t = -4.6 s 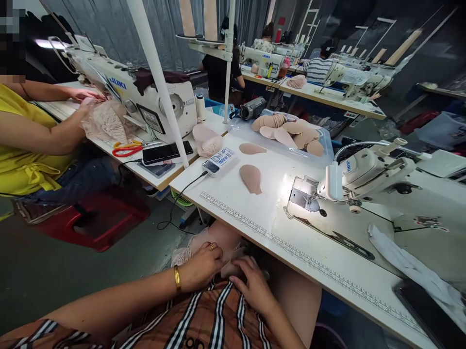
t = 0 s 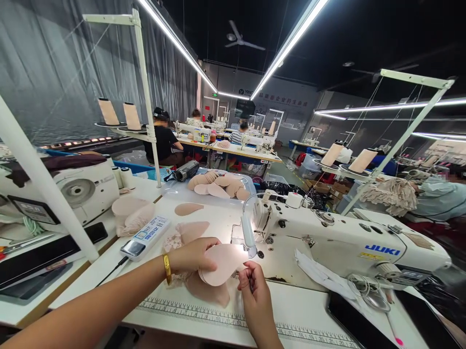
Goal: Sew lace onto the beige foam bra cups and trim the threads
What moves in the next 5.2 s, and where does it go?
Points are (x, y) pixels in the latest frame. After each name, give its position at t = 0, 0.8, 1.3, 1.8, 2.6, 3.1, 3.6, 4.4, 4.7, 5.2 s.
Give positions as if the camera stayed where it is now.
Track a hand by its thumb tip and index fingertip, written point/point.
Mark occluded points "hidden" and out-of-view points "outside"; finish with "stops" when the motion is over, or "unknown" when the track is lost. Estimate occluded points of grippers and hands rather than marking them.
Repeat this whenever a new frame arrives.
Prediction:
beige foam bra cup with lace: (208, 289) (208, 289) (205, 312) outside outside outside outside outside outside outside
teardrop-shaped beige foam pad: (222, 264) (209, 214) stops
black thread snips: (250, 278) (251, 283) (225, 328) (260, 334) outside (281, 345) outside outside outside outside
left hand: (213, 269)/(223, 256) (210, 228)/(218, 220) (216, 294)/(216, 300) (210, 346)/outside outside/(227, 339) outside (223, 322)/(230, 345) (225, 332)/(220, 323) (219, 325)/(223, 321) (222, 346)/outside
right hand: (243, 270)/(241, 267) (242, 274)/(240, 272) (227, 316)/(222, 292) (240, 323)/(246, 342) (244, 343)/outside (255, 333)/outside outside/(231, 341) outside outside (237, 342)/outside

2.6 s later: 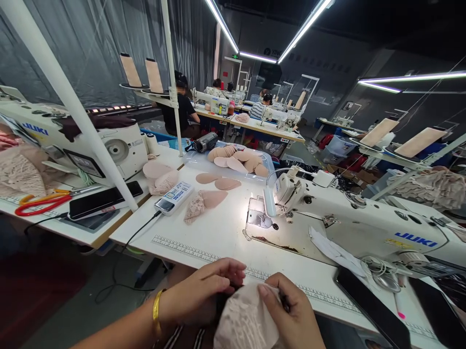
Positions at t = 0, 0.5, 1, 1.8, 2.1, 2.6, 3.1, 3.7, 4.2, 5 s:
beige foam bra cup with lace: (246, 320) (257, 315) (248, 291) (248, 296) (245, 302) (245, 295) stops
black thread snips: (284, 302) (293, 290) (262, 300) (267, 302) (264, 298) (265, 294) (254, 284) (251, 281) stops
left hand: (231, 302)/(246, 279) (233, 305)/(241, 302) (246, 266)/(249, 283) (246, 274)/(240, 268) (240, 269)/(242, 267) (242, 283)/(239, 290) (238, 274)/(238, 280) stops
right hand: (261, 284)/(267, 302) (272, 279)/(272, 298) (251, 292)/(249, 281) (254, 292)/(253, 307) (253, 288)/(249, 298) (255, 282)/(250, 295) (253, 293)/(252, 279) (253, 289)/(250, 279) (254, 285)/(252, 278) (254, 286)/(251, 278)

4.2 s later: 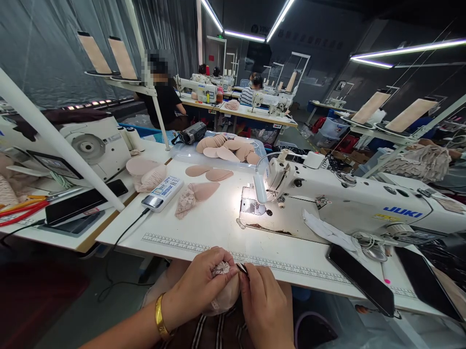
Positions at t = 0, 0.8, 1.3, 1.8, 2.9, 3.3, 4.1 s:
black thread snips: (242, 269) (243, 269) (254, 274) (248, 270) (239, 267) (239, 268) (259, 276)
right hand: (246, 273)/(244, 267) (246, 274)/(243, 266) (246, 273)/(244, 267) (249, 277)/(246, 261) (247, 274)/(239, 263) (245, 274)/(239, 266) (245, 271)/(246, 284)

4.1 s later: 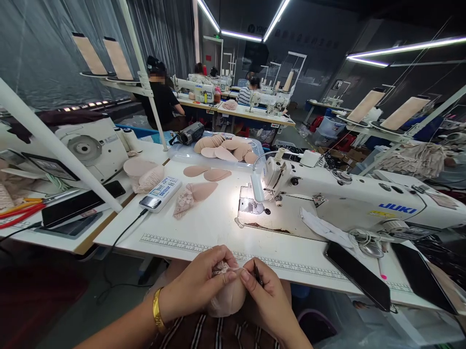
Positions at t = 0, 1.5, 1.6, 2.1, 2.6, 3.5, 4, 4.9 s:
beige foam bra cup with lace: (227, 293) (225, 287) (224, 287) (223, 289) (230, 277) (238, 299) (236, 296) (234, 288)
black thread snips: (257, 274) (244, 270) (243, 269) (242, 270) (266, 279) (265, 269) (260, 274) (278, 258)
left hand: (235, 270)/(232, 272) (233, 268)/(234, 274) (233, 268)/(234, 274) (232, 270)/(233, 274) (227, 256)/(228, 261) (240, 267)/(234, 270) (238, 266)/(233, 270) (238, 259)/(235, 263)
right hand: (243, 270)/(244, 283) (246, 274)/(242, 266) (247, 274)/(242, 266) (244, 273)/(239, 269) (249, 270)/(255, 286) (255, 259)/(257, 276) (247, 265)/(249, 277) (267, 252)/(266, 263)

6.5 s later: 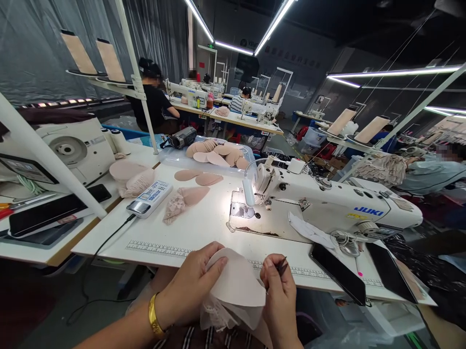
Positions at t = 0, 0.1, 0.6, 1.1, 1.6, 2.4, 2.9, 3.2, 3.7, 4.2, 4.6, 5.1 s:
beige foam bra cup with lace: (234, 287) (229, 284) (225, 291) (223, 274) (213, 281) (216, 295) (214, 285) (215, 299) (215, 289) (215, 290) stops
black thread snips: (276, 269) (278, 269) (258, 269) (259, 265) (258, 279) (263, 282) (243, 284) (269, 265) (249, 285) (250, 286) (262, 272) (259, 266)
left hand: (229, 258)/(229, 266) (228, 256)/(227, 264) (227, 260)/(225, 256) (225, 271)/(230, 271) (221, 258)/(225, 258) (229, 278)/(223, 282) (230, 267)/(224, 267) (230, 271)/(234, 264) (231, 276)/(225, 267) (231, 276)/(223, 268) (230, 272)/(225, 266) (233, 276)/(226, 267)

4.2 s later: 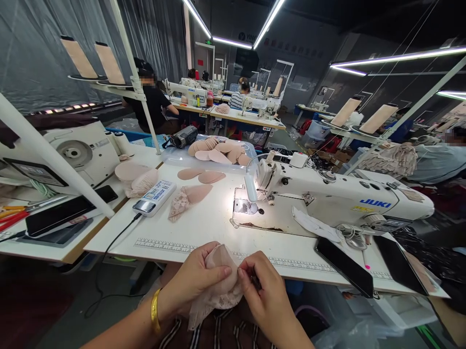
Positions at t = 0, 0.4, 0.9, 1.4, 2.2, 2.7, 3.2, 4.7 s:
beige foam bra cup with lace: (220, 283) (220, 284) (222, 285) (222, 282) (228, 281) (218, 300) (217, 292) (228, 247)
black thread snips: (254, 279) (265, 266) (263, 259) (253, 275) (257, 274) (255, 282) hidden hidden
left hand: (235, 269)/(228, 262) (234, 266)/(229, 260) (237, 270)/(230, 262) (239, 270)/(231, 262) (240, 275)/(233, 268) (239, 270)/(230, 274) (222, 245)/(220, 264) (226, 282)/(243, 270)
right hand: (243, 273)/(242, 280) (252, 261)/(251, 266) (252, 257)/(251, 268) (243, 272)/(244, 279) (250, 267)/(249, 275) (258, 279)/(250, 287) unknown

